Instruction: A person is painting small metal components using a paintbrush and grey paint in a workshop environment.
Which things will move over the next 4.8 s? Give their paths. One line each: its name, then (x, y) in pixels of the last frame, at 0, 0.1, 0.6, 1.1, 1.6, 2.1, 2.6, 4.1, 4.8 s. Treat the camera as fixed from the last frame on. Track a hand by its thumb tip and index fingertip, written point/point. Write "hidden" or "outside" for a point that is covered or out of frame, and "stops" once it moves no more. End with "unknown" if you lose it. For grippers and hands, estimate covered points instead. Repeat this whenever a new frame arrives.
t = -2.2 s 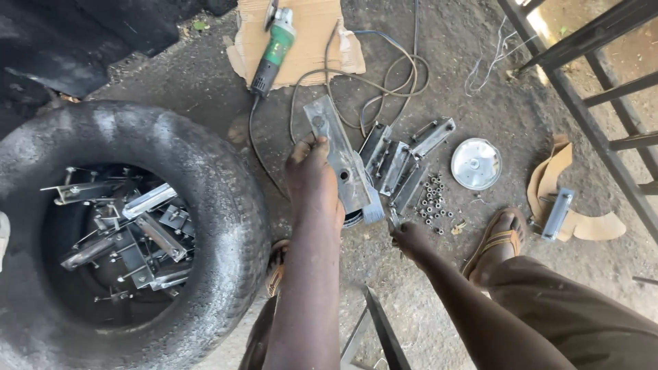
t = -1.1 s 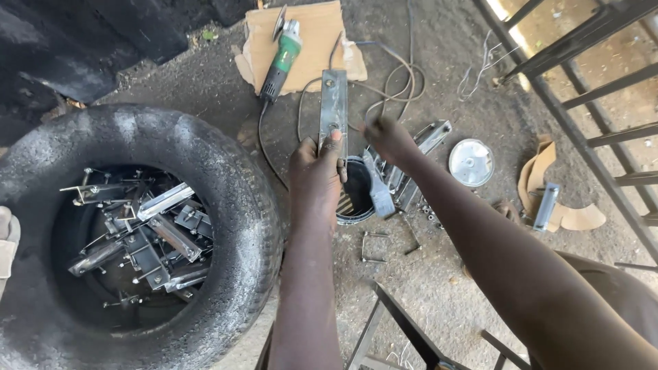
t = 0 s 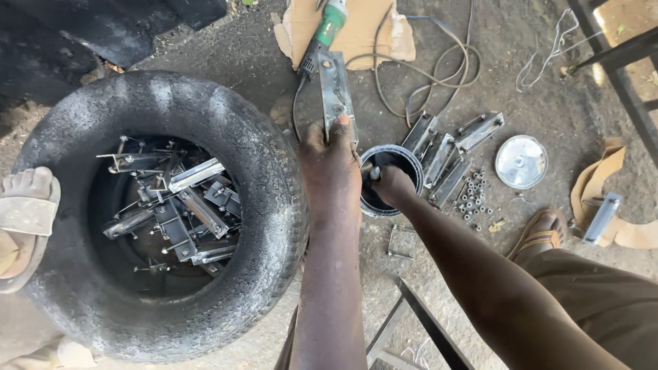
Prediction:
metal angle bracket with holes: (336, 98) (336, 95) (346, 82) (352, 86) (361, 81) (375, 65) (351, 90) (441, 111) (432, 111)
paintbrush coated in grey paint: (375, 175) (376, 168) (411, 180) (379, 178) (398, 168) (416, 156) (426, 170) outside (579, 46)
left hand: (340, 117)/(346, 125) (340, 114)/(345, 122) (344, 109)/(346, 112) (348, 112)/(343, 112) (358, 112)/(352, 108) (363, 109)/(368, 106) (342, 112)/(350, 126) (406, 140)/(402, 126) (410, 133)/(404, 125)
right hand: (373, 185)/(380, 179) (371, 175)/(379, 172) (408, 173)/(415, 181) (376, 184)/(383, 182) (393, 168)/(400, 172) (419, 146)/(421, 142) (413, 173)/(416, 163) (606, 35)/(601, 33) (516, 68)/(513, 60)

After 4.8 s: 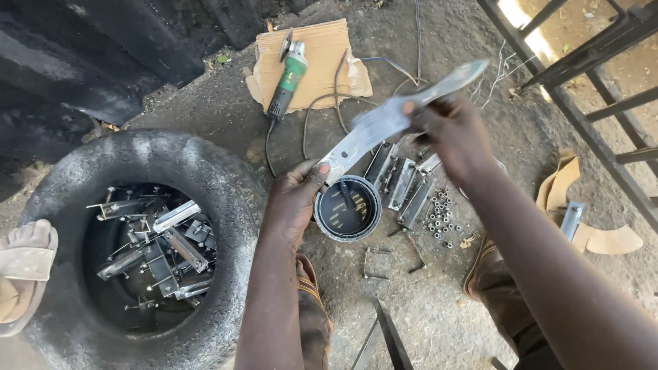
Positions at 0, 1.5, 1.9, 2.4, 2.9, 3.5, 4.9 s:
metal angle bracket with holes: (350, 149) (344, 136) (344, 144) (356, 143) (337, 144) (314, 129) (328, 120)
paintbrush coated in grey paint: (419, 100) (402, 113) (433, 89) (469, 68) (421, 106) (394, 139) (411, 111)
left hand: (330, 170)/(331, 162) (307, 162)/(310, 174) (312, 166)/(307, 179) (314, 165)/(311, 179) (302, 167)/(299, 179) (291, 163)/(293, 171) (304, 162)/(308, 148)
right hand: (406, 111)/(410, 103) (395, 127)/(388, 111) (425, 91)/(420, 79) (456, 69)/(458, 68) (408, 120)/(403, 98) (382, 142)/(360, 124) (403, 117)/(397, 96)

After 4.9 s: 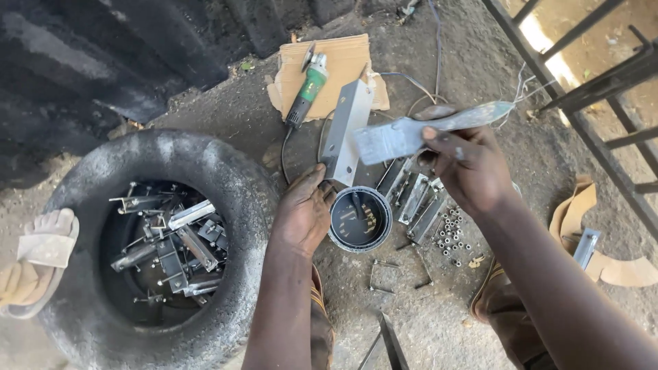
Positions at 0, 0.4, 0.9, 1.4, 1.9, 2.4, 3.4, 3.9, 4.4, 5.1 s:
metal angle bracket with holes: (347, 132) (347, 129) (331, 132) (305, 132) (302, 132) (302, 135) (331, 174) (365, 168) (361, 174) (359, 168)
paintbrush coated in grey paint: (430, 128) (422, 138) (413, 146) (357, 213) (362, 206) (394, 221) (408, 181) (401, 173) (459, 126) (414, 168)
left hand: (320, 171)/(324, 157) (324, 167)/(325, 159) (324, 167)/(326, 165) (300, 156)/(309, 156) (299, 156)/(310, 158) (304, 159)/(310, 166) (312, 188)/(316, 197) (331, 188)/(332, 200) (319, 193)/(320, 197) (319, 190)/(321, 193)
right hand: (421, 134)/(416, 113) (417, 139)/(413, 119) (408, 156)/(403, 143) (356, 217)/(360, 213) (359, 212)/(366, 207) (392, 223)/(398, 221) (416, 179)/(414, 175) (411, 172)/(403, 160) (465, 127)/(461, 117) (425, 166)/(413, 150)

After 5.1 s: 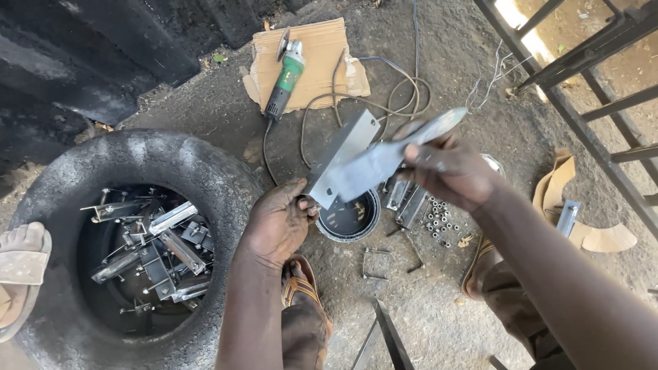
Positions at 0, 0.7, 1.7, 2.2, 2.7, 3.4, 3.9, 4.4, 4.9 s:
metal angle bracket with holes: (341, 156) (340, 161) (359, 165) (344, 188) (352, 175) (359, 171) (321, 164) (330, 156) (334, 146)
paintbrush coated in grey paint: (396, 152) (418, 118) (468, 97) (372, 179) (366, 197) (359, 209) (409, 153) (395, 145) (458, 105)
left hand: (302, 181)/(303, 185) (301, 184)/(303, 187) (326, 194)/(332, 190) (323, 212)/(326, 205) (354, 191)/(343, 196) (355, 185)/(357, 205) (306, 193)/(304, 205) (305, 177)/(321, 191) (302, 173)/(318, 186)
right hand: (407, 150)/(394, 134) (428, 118)/(419, 111) (464, 96)/(465, 92) (369, 189)/(364, 175) (363, 193)/(369, 191) (362, 191)/(366, 199) (385, 159)/(389, 145) (392, 144)/(389, 140) (446, 100)/(451, 99)

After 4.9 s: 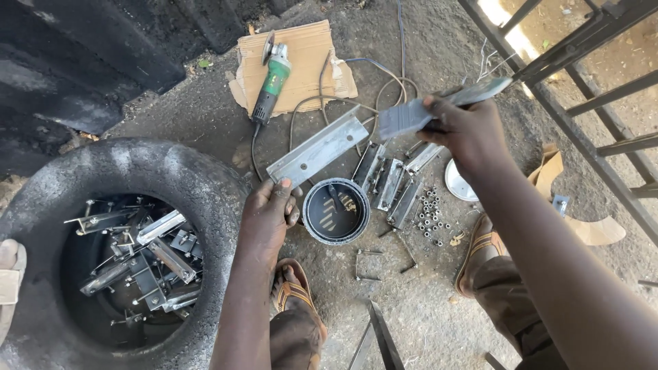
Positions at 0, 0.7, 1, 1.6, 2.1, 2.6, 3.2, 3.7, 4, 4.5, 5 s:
metal angle bracket with holes: (318, 150) (286, 184) (271, 185) (264, 176) (272, 176) (276, 153) (329, 158) (321, 152) (315, 156) (310, 161) (313, 164)
paintbrush coated in grey paint: (440, 106) (362, 180) (340, 200) (358, 198) (341, 230) (390, 140) (385, 140) (422, 120) (408, 129) (408, 129) (369, 155)
left hand: (285, 178)/(303, 191) (264, 192)/(268, 205) (248, 202)/(253, 196) (242, 194)/(247, 184) (251, 188)/(259, 182) (242, 177)/(268, 187) (294, 166)/(314, 183) (281, 169)/(300, 184) (278, 170)/(297, 185) (270, 176)/(291, 192) (283, 176)/(301, 191)
right hand: (427, 101)/(434, 100) (360, 179)/(359, 174) (339, 204)/(345, 205) (354, 192)/(362, 198) (338, 240)/(338, 230) (408, 130)/(391, 134) (390, 130)/(386, 130) (428, 110)/(431, 109) (411, 120)/(413, 121) (412, 116)/(410, 117) (373, 141)/(371, 139)

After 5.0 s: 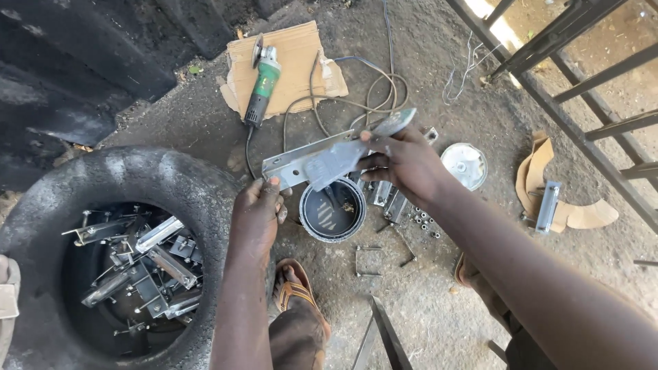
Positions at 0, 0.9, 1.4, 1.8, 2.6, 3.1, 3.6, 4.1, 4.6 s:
metal angle bracket with holes: (303, 162) (286, 178) (283, 178) (311, 191) (322, 180) (311, 178) (319, 171) (321, 184) (324, 172)
paintbrush coated in grey paint: (358, 150) (352, 168) (336, 175) (330, 176) (334, 158) (322, 161) (348, 137) (355, 135) (351, 129)
left hand: (275, 176)/(293, 190) (273, 193)/(266, 190) (269, 187)/(268, 194) (293, 197)/(293, 206) (281, 196)/(297, 194) (283, 190)/(300, 192) (281, 188)/(301, 198) (311, 191)/(308, 196) (285, 193)/(303, 197)
right hand: (360, 136)/(359, 135) (344, 176)/(338, 161) (329, 182)/(324, 169) (322, 183)/(318, 171) (331, 162)/(328, 147) (320, 168)/(319, 155) (343, 145)/(342, 134) (347, 128)/(351, 127) (351, 132)/(349, 124)

